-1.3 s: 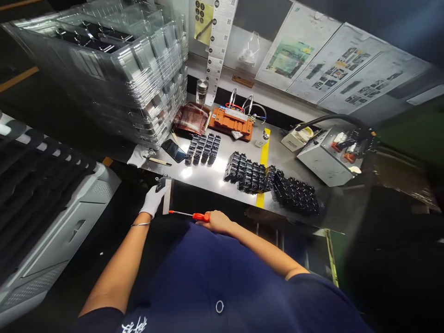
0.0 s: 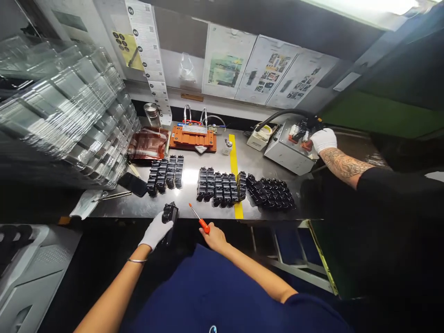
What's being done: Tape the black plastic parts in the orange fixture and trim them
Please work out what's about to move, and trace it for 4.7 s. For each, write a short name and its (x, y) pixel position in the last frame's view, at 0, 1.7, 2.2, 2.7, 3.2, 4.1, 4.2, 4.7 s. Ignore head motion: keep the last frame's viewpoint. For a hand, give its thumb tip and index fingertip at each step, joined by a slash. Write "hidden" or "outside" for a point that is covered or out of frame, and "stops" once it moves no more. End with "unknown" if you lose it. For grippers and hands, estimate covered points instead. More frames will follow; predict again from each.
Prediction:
red air blow gun: (203, 225) (175, 240) (157, 251) (153, 248) (159, 240) (158, 240) (160, 239) (198, 226)
black plastic part: (169, 222) (197, 182) stops
black plastic part: (179, 171) hidden hidden (112, 256) (118, 246) (120, 258) (123, 259) (154, 229)
right hand: (201, 228)/(207, 230) (174, 252)/(184, 247) (152, 260)/(169, 253) (143, 260)/(164, 253) (151, 251)/(170, 246) (150, 248)/(167, 243) (152, 247)/(169, 243) (193, 231)/(200, 233)

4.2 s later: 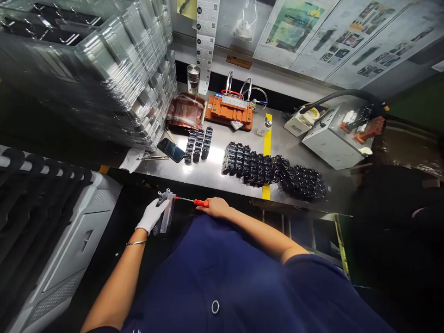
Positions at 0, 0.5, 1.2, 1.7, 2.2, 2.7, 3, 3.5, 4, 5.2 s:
red air blow gun: (200, 203) (233, 198) (251, 196) (233, 201) (198, 218) (197, 205) (189, 215) (194, 200) (215, 202) (240, 202)
black plastic part: (164, 212) (190, 194) (223, 157) stops
black plastic part: (207, 143) (207, 143) (210, 140) (192, 195) (151, 217) (153, 215) (155, 208) (159, 210) (172, 210) (216, 153)
black plastic part: (198, 145) (198, 145) (198, 145) (198, 145) (198, 145) (198, 145) (198, 145) (198, 145) (198, 145) (197, 195)
left hand: (169, 201)/(167, 200) (199, 185)/(195, 183) (218, 141)/(215, 139) (198, 194)/(190, 183) (151, 214)/(150, 212) (154, 218)/(152, 211) (150, 195)/(146, 204) (161, 199)/(159, 201) (182, 199)/(178, 199) (203, 193)/(196, 184)
right hand: (195, 207)/(205, 207) (229, 201)/(233, 205) (249, 197)/(252, 201) (230, 207)/(235, 208) (194, 223)/(207, 218) (192, 213)/(205, 212) (185, 222)/(197, 218) (190, 207)/(201, 206) (213, 208)/(221, 209) (237, 207)/(242, 210)

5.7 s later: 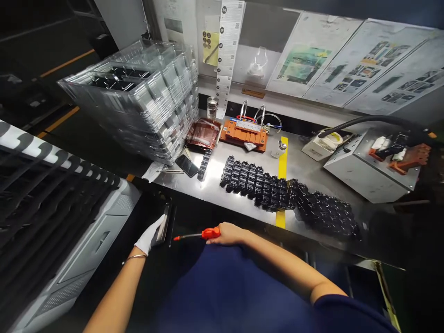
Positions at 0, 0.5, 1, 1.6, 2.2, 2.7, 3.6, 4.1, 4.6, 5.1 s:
red air blow gun: (210, 233) (207, 233) (204, 232) (211, 217) (233, 228) (246, 225) (199, 220) (199, 225) (195, 227) (202, 218)
black plastic part: (164, 224) (166, 219) (170, 212) (174, 217) (210, 182) (219, 169) stops
black plastic part: (205, 165) (205, 165) (205, 165) (205, 165) (205, 165) (207, 169) (162, 228) (159, 220) (166, 217) (168, 223)
left hand: (166, 216)/(170, 219) (168, 222)/(166, 217) (170, 202)/(167, 207) (178, 208)/(176, 209) (214, 180)/(211, 178) (218, 166)/(209, 163) (164, 220)/(164, 220) (161, 211)/(160, 214) (169, 207)/(167, 208) (172, 213)/(172, 211)

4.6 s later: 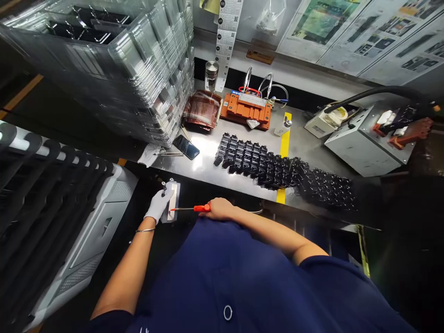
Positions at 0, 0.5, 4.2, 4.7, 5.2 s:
red air blow gun: (201, 208) (206, 199) (134, 164) stops
black plastic part: (171, 201) (174, 206) (212, 146) stops
bunch of black plastic parts: hidden (303, 174) (299, 141) (259, 135) (280, 126)
left hand: (173, 192)/(171, 193) (178, 198)/(177, 196) (150, 163)/(151, 159) unknown
right hand: (198, 215)/(209, 213) (206, 203)/(215, 204) (295, 146)/(308, 128) (266, 141)/(263, 127) (256, 129)/(253, 141)

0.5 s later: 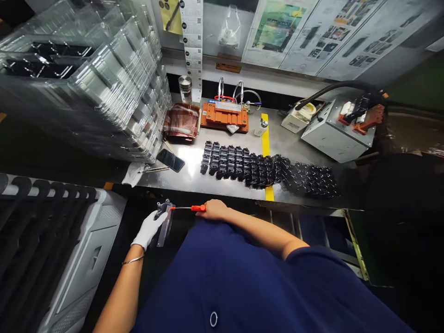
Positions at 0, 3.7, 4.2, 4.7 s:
red air blow gun: (198, 209) (117, 186) stops
black plastic part: (164, 223) (195, 156) stops
bunch of black plastic parts: (281, 171) (276, 140) (240, 139) (253, 130)
left hand: (166, 214)/(166, 212) (134, 183)/(136, 178) unknown
right hand: (195, 215)/(205, 214) (272, 145)/(280, 128) (246, 144)/(241, 131) (231, 135)/(232, 146)

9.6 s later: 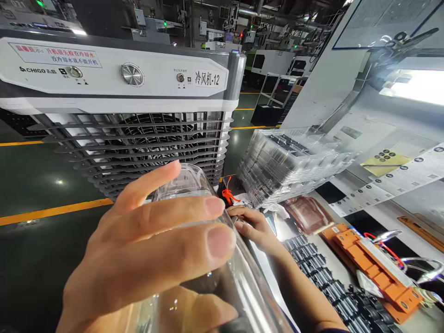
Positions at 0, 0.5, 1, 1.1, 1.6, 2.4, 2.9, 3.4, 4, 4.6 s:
clear glass bottle: hidden (194, 266) (212, 240) (221, 235) (304, 249) (359, 196) (339, 196) stops
round metal bottle lid: (237, 220) (240, 202) (228, 212) (238, 207) (352, 238) (372, 191) (349, 191) stops
left hand: (233, 292)/(220, 233) (204, 271)/(205, 212) (224, 246)/(228, 214) (235, 239)/(231, 212) (307, 257)/(294, 226) (368, 206)/(353, 188) (335, 203)/(327, 191) (301, 205)/(295, 209) (324, 217)/(314, 217) (366, 278)/(357, 279)
right hand: (235, 224)/(227, 216) (258, 197)/(234, 190) (213, 218)/(207, 212) (223, 209)/(221, 204) (361, 238)/(352, 238) (399, 282)/(395, 277) (315, 224)/(319, 219) (306, 221)/(305, 224) (314, 228)/(313, 227) (378, 286)/(367, 281)

